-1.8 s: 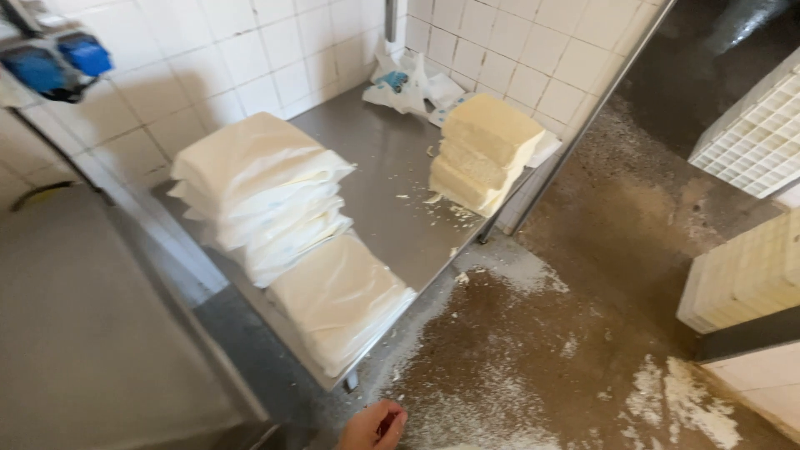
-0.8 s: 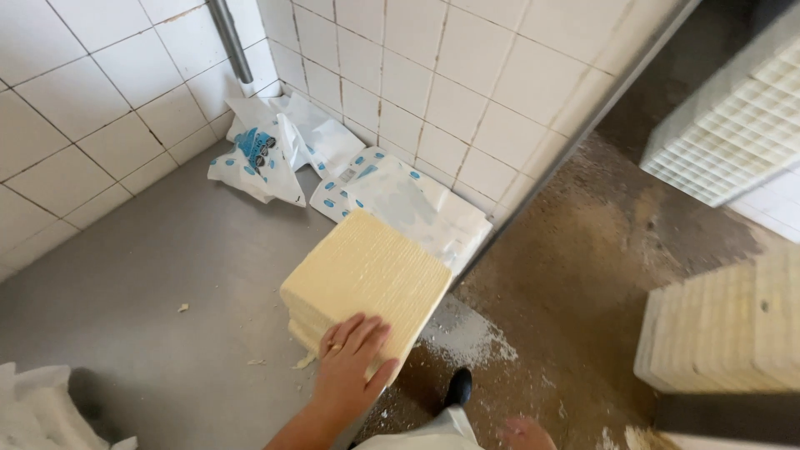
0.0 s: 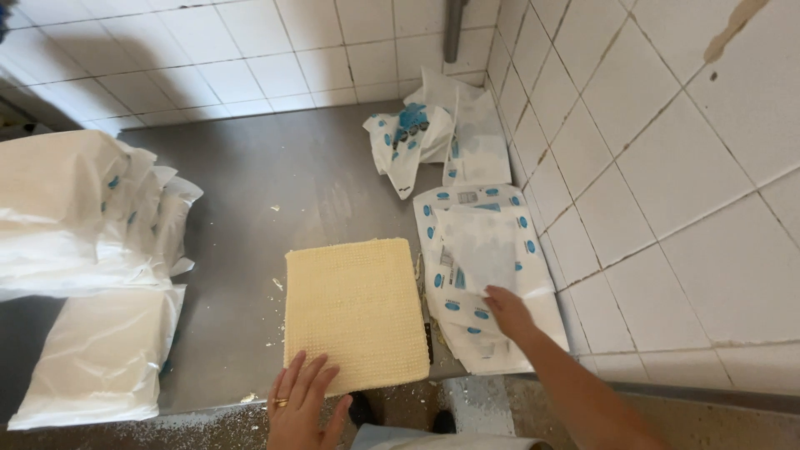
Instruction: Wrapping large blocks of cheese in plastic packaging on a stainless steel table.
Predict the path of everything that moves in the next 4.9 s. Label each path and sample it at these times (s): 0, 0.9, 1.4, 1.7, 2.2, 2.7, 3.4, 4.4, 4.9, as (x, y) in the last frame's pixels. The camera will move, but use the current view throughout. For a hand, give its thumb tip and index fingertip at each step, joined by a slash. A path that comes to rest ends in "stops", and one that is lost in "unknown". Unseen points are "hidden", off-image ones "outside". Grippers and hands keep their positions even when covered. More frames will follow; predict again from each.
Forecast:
pale yellow cheese block: (355, 315) (355, 315) (355, 315) (355, 315) (356, 316) (349, 320) (341, 325) (332, 296) (324, 300)
white plastic cheese bag with blue print: (478, 256) outside (540, 440) outside outside (9, 394) (157, 282) (144, 266) (132, 250)
left hand: (349, 397)/(338, 369) outside/(481, 448) (445, 428)/(440, 417) (388, 443)/(404, 424) outside (188, 437)/(180, 439) (266, 356)/(268, 307) (266, 306)/(280, 252) (270, 291)/(282, 238)
right hand: (490, 299)/(489, 289) (599, 447)/(604, 363) (614, 378)/(629, 375) (592, 422)/(568, 397) (381, 309)/(374, 309) (373, 292)/(368, 261) (375, 400)/(403, 383) (379, 253)/(419, 259) (297, 218)/(238, 174)

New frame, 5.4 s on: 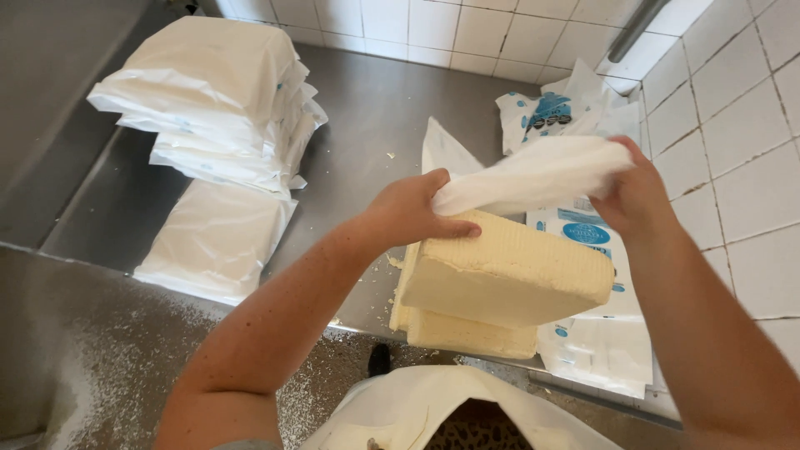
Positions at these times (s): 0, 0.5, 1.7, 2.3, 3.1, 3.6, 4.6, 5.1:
pale yellow cheese block: (506, 269) (516, 275) (521, 294) (451, 275) hidden hidden hidden hidden
white plastic cheese bag with blue print: (525, 175) (515, 223) (512, 264) (472, 253) (208, 232) (200, 229) stops
white plastic cheese bag with blue print: (594, 269) (594, 269) (594, 269) (594, 269) (594, 269) (594, 269) (636, 276) (699, 365)
left hand: (479, 237)/(444, 206) (438, 249)/(415, 233) (431, 308)/(412, 228) (407, 294)/(396, 246) (182, 231)/(144, 208) (295, 258)/(288, 234) (364, 337)/(347, 310) (501, 344)/(513, 316)
right hand: (606, 175)/(603, 147) (592, 297)/(600, 289) (548, 330)/(557, 277) (490, 311)/(515, 262) (264, 281)/(259, 277) (479, 407)/(475, 404) (628, 303)/(621, 303) (726, 316)/(694, 297)

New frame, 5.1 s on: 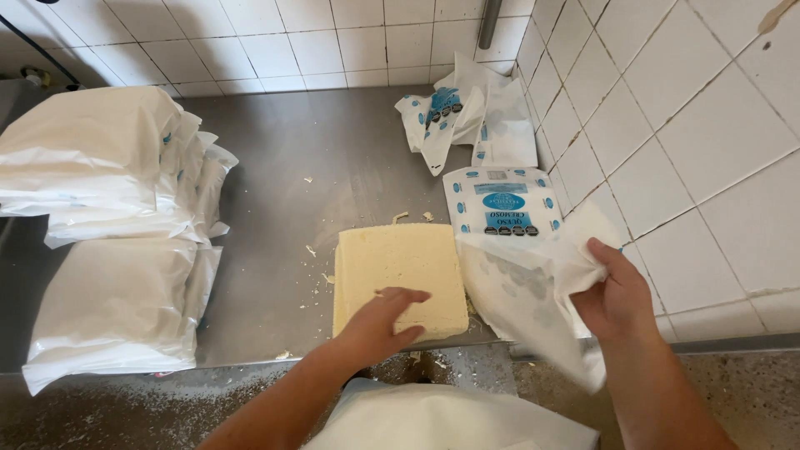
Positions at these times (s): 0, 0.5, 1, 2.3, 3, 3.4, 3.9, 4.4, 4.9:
pale yellow cheese block: (400, 280) (400, 280) (400, 280) (402, 284) (396, 264) (405, 331) (439, 348) (416, 340) (417, 341)
white plastic cheese bag with blue print: (538, 288) (500, 276) (427, 318) (223, 272) (278, 302) (292, 289) (298, 273) (301, 313) (302, 316)
left hand: (420, 329)/(426, 299) (396, 300)/(421, 265) (440, 291)/(430, 246) (306, 272)/(305, 272) (348, 307)/(333, 286) (358, 389)/(331, 329) (350, 398)/(330, 339) (358, 431)/(344, 377) (364, 433)/(356, 384)
right hand: (592, 242)/(569, 234) (681, 233)/(615, 199) (442, 295)/(443, 235) (448, 290)/(454, 301) (443, 278)/(441, 232) (462, 380)/(452, 334) (376, 268)/(340, 281) (423, 305)/(420, 304) (428, 316)/(430, 311)

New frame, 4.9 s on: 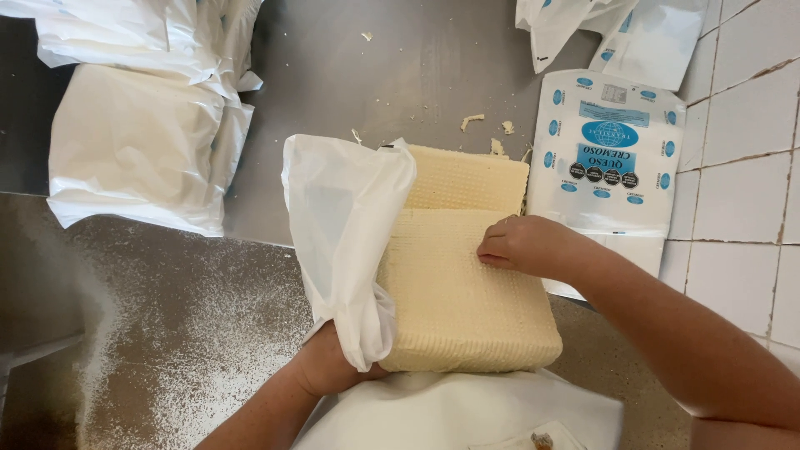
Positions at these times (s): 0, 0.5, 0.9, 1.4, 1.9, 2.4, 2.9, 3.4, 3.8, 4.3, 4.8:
pale yellow cheese block: (468, 294) (468, 291) (465, 292) (461, 293) (475, 292) (473, 296) (482, 228) (470, 257) (471, 241) (321, 215) hidden
white plastic cheese bag with blue print: (344, 235) (347, 227) (351, 222) (349, 223) (367, 211) (442, 228) (471, 208) (469, 247) (477, 231) (346, 208) (129, 137)
left hand: (389, 366)/(391, 321) (394, 361)/(401, 325) (396, 352)/(404, 323) (398, 354)/(409, 330) (393, 356)/(406, 338) (392, 325)/(372, 292) (395, 255)/(376, 248) (402, 281)/(372, 214) (410, 264)/(398, 199) (261, 230)/(279, 217) (24, 120)/(1, 105)
right hand: (484, 262)/(485, 254) (572, 237)/(606, 241) (426, 307)/(421, 301) (416, 296)/(416, 287) (516, 226)/(542, 138) (590, 191)/(592, 216) (540, 269)/(552, 265) (516, 308)/(566, 215) (520, 252)/(524, 212) (367, 217)/(391, 198) (195, 203)/(197, 173)

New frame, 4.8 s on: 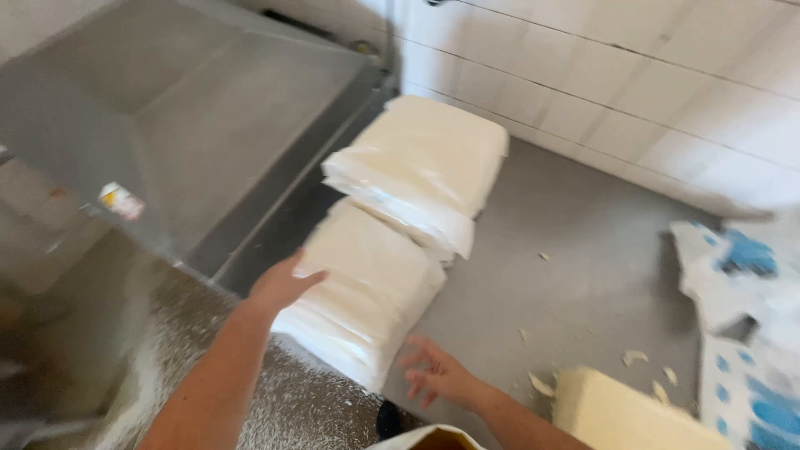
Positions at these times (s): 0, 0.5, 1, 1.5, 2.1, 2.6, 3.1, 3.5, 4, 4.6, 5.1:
pale yellow cheese block: (631, 416) (631, 416) (631, 416) (631, 416) (631, 416) (631, 416) (631, 416) (631, 416) (631, 416) outside outside
white plastic cheese bag with blue print: (756, 406) (756, 406) outside outside outside outside outside outside (714, 357) (544, 321) (494, 391)
left hand: (327, 272)/(300, 249) (435, 326)/(435, 295) outside/(528, 434) outside outside outside outside outside (731, 445)/(719, 436) (622, 409)/(588, 373) outside/(532, 424)
right hand: (408, 375)/(406, 341) outside outside outside outside outside outside outside outside outside outside

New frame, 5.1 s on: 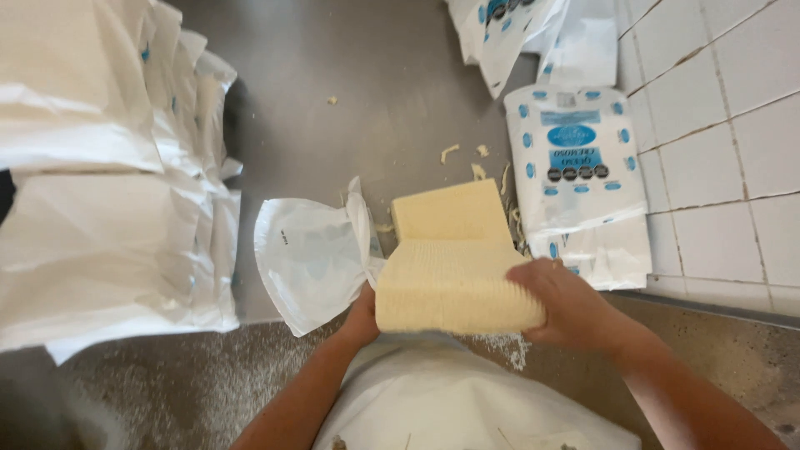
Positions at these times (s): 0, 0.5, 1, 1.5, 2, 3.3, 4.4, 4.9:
pale yellow cheese block: (456, 288) (477, 310) (473, 307) (466, 310) (472, 304) (491, 312) (467, 239) (474, 304)
white plastic cheese bag with blue print: (315, 260) (369, 241) (346, 278) (340, 281) (355, 259) (381, 259) (469, 228) (467, 305)
left hand: (399, 297)/(377, 259) (403, 304)/(402, 308) (422, 339)/(382, 290) (415, 341)/(379, 291) (412, 337)/(387, 285) (436, 345)/(432, 334) (395, 277)/(392, 269) (430, 318)/(412, 272)
right hand: (522, 322)/(505, 273) (537, 369)/(527, 329) (422, 256)/(424, 252) (420, 258)/(429, 254) (531, 232)/(554, 238) (436, 261)/(418, 218) (539, 290)/(545, 279) (529, 333)/(538, 283)

